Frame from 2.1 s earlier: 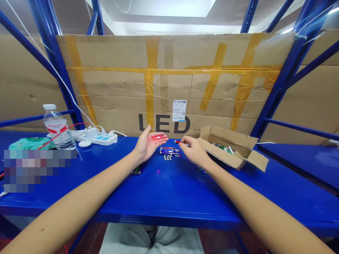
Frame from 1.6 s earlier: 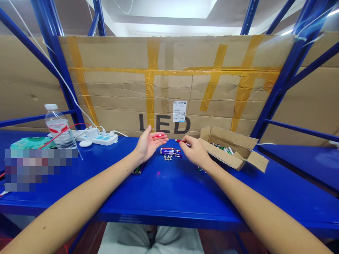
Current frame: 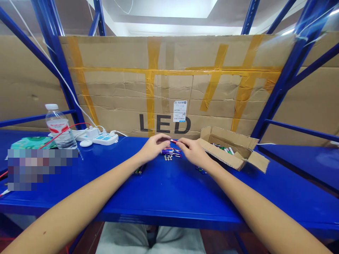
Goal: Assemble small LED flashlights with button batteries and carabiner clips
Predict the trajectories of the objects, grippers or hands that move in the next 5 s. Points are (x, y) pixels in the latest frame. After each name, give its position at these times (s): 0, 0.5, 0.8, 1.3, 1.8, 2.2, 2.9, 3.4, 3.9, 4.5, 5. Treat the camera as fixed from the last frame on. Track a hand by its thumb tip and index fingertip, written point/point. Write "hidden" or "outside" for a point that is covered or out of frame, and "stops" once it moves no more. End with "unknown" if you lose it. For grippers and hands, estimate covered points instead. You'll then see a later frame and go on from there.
red mini flashlight: (175, 142) (174, 148) (173, 146) (171, 143) (168, 146) stops
blue mini flashlight: hidden hidden hidden (143, 167) (143, 167) (143, 167) (143, 167) (143, 167) (143, 167) (144, 170) (177, 152)
left hand: (167, 136)/(170, 137) (170, 148)/(174, 148) (169, 147)/(173, 146) (169, 143)/(171, 145) (167, 146)/(168, 146) (167, 147)/(167, 147) (156, 144)/(156, 146) (144, 158)/(145, 160) (147, 157)/(148, 159) (148, 158)/(149, 159) (160, 168)/(160, 170)
right hand: (177, 142)/(177, 148) (176, 150)/(176, 146) (179, 149)/(178, 145) (176, 144)/(173, 143) (174, 145)/(172, 148) (174, 147)/(172, 149) (180, 139)/(177, 142) (150, 167)/(142, 164) (147, 167)/(144, 168) (145, 169)/(145, 170) (178, 159)/(178, 155)

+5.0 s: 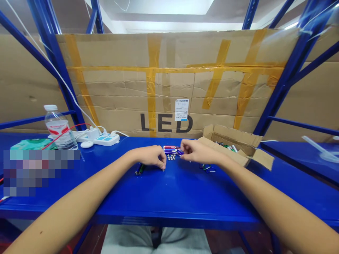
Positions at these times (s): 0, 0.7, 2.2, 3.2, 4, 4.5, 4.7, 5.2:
small silver end cap: (164, 169) (174, 172) stops
left hand: (164, 168)/(164, 170) (170, 157)/(171, 161) (165, 159)/(165, 162) (176, 155)/(179, 155) (168, 160)/(169, 163) (168, 160)/(168, 163) (167, 160)/(167, 163) (162, 168)/(161, 169)
right hand: (183, 159)/(183, 155) (182, 153)/(180, 151) (177, 157)/(179, 157) (177, 158)/(176, 158) stops

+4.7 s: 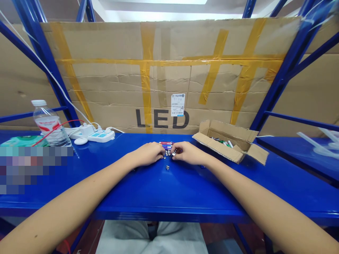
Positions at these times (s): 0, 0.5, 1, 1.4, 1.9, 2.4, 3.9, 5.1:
small silver end cap: (168, 168) (168, 168) (168, 168) (168, 168) (168, 168) (168, 168) (169, 145) (168, 146)
left hand: (161, 156)/(161, 159) (156, 164)/(155, 165) (171, 152)/(174, 153) (163, 151)/(161, 153) (162, 160)/(162, 160) (171, 150)/(174, 152) (167, 147)/(168, 148) (168, 147)/(169, 148)
right hand: (174, 158)/(172, 156) (174, 158)/(172, 156) (172, 156)/(172, 155) (173, 157)/(174, 155) (173, 157)/(173, 155) (172, 156)/(171, 155) (173, 149)/(173, 146) (173, 145)/(170, 149)

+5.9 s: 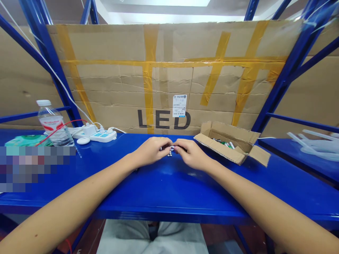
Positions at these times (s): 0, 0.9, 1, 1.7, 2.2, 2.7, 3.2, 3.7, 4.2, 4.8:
blue mini flashlight: (174, 147) (174, 148) (174, 148) (174, 147) (174, 143) (166, 139) (163, 141) (166, 142) (168, 144) (168, 146)
small silver end cap: (171, 146) (171, 147) (171, 147) (171, 146) (170, 142) (162, 133) hidden hidden hidden hidden
small carabiner clip: hidden hidden hidden hidden hidden hidden (188, 160) (177, 150) (173, 147) (172, 146)
left hand: (170, 148)/(171, 149) (171, 148)/(172, 149) (170, 149)/(171, 149) (169, 148)/(171, 148) (172, 146)/(171, 143) (164, 134)/(161, 133) (164, 134)/(168, 132) (169, 141)/(171, 139) (175, 148)/(174, 149) (173, 148)/(172, 151)
right hand: (173, 148)/(173, 152) (175, 147)/(171, 151) (175, 147)/(171, 151) (175, 149)/(175, 150) (173, 147)/(172, 142) (188, 147)/(195, 151) (192, 164)/(192, 163) (178, 152)/(179, 155) (174, 148)/(175, 150) (173, 146)/(172, 151)

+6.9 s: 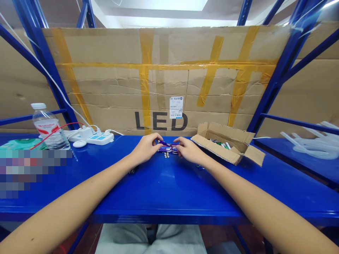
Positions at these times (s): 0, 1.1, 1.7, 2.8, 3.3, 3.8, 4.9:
blue mini flashlight: (166, 145) (173, 144) (177, 144) stops
left hand: (161, 144)/(163, 142) (147, 122)/(161, 129) (148, 123)/(162, 132) (149, 124)/(161, 134) stops

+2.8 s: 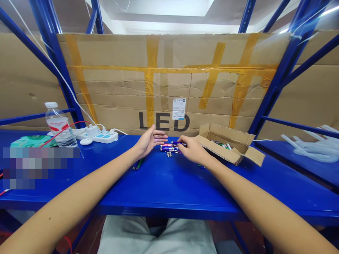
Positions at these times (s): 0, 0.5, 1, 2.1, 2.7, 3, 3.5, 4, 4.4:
left hand: (154, 124)/(165, 134) (154, 124)/(165, 134) (153, 124)/(165, 134) (152, 125)/(165, 134) (152, 125)/(165, 134) (153, 125)/(165, 134) (153, 125)/(165, 134) (153, 125)/(165, 134) (166, 135)/(167, 136)

